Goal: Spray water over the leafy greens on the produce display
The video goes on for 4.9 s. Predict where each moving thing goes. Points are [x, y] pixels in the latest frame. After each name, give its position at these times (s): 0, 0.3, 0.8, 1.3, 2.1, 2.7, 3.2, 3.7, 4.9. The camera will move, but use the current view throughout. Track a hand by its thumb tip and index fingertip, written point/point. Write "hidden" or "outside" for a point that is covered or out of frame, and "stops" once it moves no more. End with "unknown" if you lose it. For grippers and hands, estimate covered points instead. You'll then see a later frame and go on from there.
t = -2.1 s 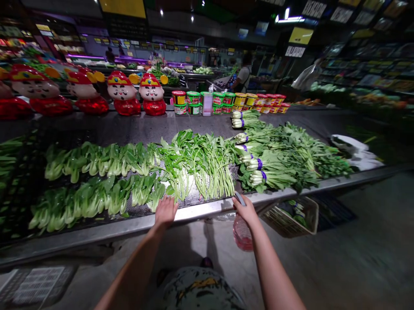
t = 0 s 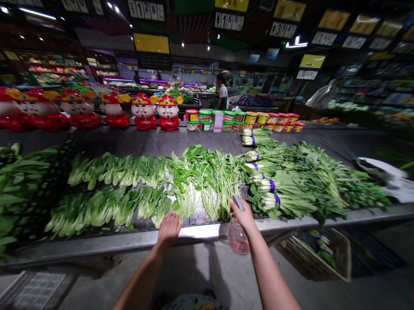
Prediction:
clear pink spray bottle: [237, 232] [233, 231] [222, 237] [217, 237] [246, 260] [252, 262] [235, 255] [230, 254] [205, 230]
left hand: [181, 221]/[180, 215] [180, 221]/[180, 218] [155, 223]/[155, 221] stops
right hand: [230, 199]/[229, 200] [224, 199]/[223, 199] [214, 202]/[213, 208] [210, 203]/[208, 202] [237, 219]/[239, 229] [244, 222]/[246, 229] [225, 218]/[226, 223] [217, 217]/[218, 222] [193, 197]/[195, 203]

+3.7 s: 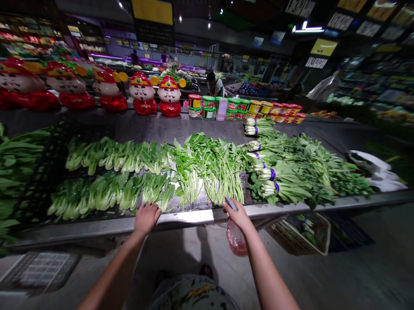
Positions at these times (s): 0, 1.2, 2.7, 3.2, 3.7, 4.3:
clear pink spray bottle: [235, 233] [213, 213] [212, 212] [203, 207] [194, 212] [181, 213]
left hand: [161, 209]/[159, 206] [150, 208]/[149, 206] [148, 210]/[147, 208] [144, 209]/[143, 209] [136, 210]/[134, 211] [137, 211]/[137, 209]
right hand: [224, 202]/[224, 207] [201, 182]/[203, 189] [200, 183]/[200, 188] [191, 181]/[192, 183] [181, 184]/[181, 187] [170, 182]/[171, 185]

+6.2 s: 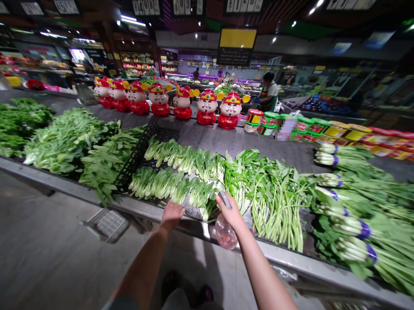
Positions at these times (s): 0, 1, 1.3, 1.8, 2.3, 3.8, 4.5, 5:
clear pink spray bottle: hidden [208, 210] [200, 208] [193, 212] [192, 216] hidden [180, 228] [177, 224]
left hand: [184, 209]/[183, 211] [165, 201]/[164, 199] stops

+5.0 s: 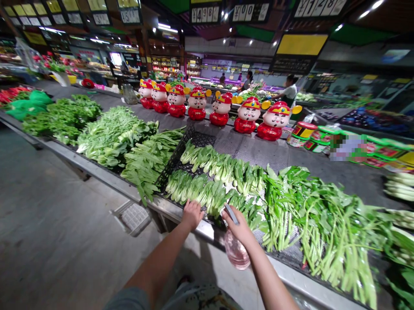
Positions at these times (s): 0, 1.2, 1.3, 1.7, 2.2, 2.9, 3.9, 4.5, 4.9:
clear pink spray bottle: [235, 245] [222, 210] [218, 204] [210, 207] [205, 205] [207, 209] [203, 233] [200, 235] [203, 238]
left hand: [203, 211]/[202, 205] [186, 203]/[189, 199] [186, 203]/[189, 199] [186, 203]/[189, 198] [186, 203]/[189, 198] [183, 203]/[185, 196] [178, 206]/[176, 197] stops
right hand: [223, 211]/[222, 210] [219, 179]/[219, 180] [217, 173]/[217, 173] [211, 177]/[210, 179] [205, 173]/[204, 175] [205, 177]/[204, 180] [199, 196]/[199, 203] [191, 200]/[191, 205] [190, 205]/[190, 207]

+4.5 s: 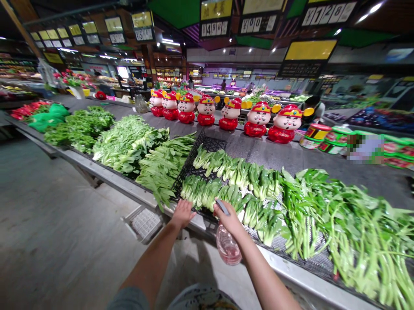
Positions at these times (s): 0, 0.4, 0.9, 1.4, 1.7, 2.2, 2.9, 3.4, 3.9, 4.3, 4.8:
clear pink spray bottle: [227, 240] [230, 244] [242, 249] [261, 253] [268, 259] [285, 261] [312, 274] [321, 284] [313, 280] [316, 288] [310, 274]
left hand: [195, 212]/[192, 203] [195, 212]/[192, 203] [195, 212]/[192, 203] [195, 211]/[194, 203] [207, 215]/[207, 208] [217, 220]/[216, 212] [235, 224]/[231, 220] [234, 225]/[230, 219] [234, 225]/[230, 214] stops
right hand: [214, 204]/[214, 210] [212, 209]/[212, 211] [220, 214]/[224, 222] [239, 217]/[237, 221] [242, 223]/[247, 230] [257, 225]/[256, 227] [278, 237]/[273, 238] [286, 243]/[281, 243] [288, 235]/[281, 233] [287, 237]/[284, 241] [291, 225]/[287, 232]

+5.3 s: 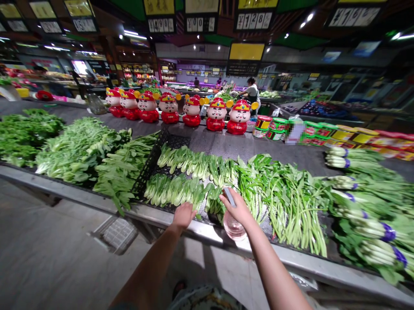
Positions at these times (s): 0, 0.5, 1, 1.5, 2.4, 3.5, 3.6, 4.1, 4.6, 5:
clear pink spray bottle: [234, 220] [221, 217] [220, 223] [227, 220] [246, 235] [264, 240] [265, 244] [267, 251] [261, 261] [250, 265]
right hand: [221, 195]/[221, 191] [213, 191]/[211, 190] [210, 189]/[208, 193] [218, 190]/[217, 191] [239, 198]/[238, 205] [260, 203]/[259, 210] [261, 205]/[259, 213] [259, 213]/[257, 218] [251, 219]/[249, 219] [238, 222]/[236, 226]

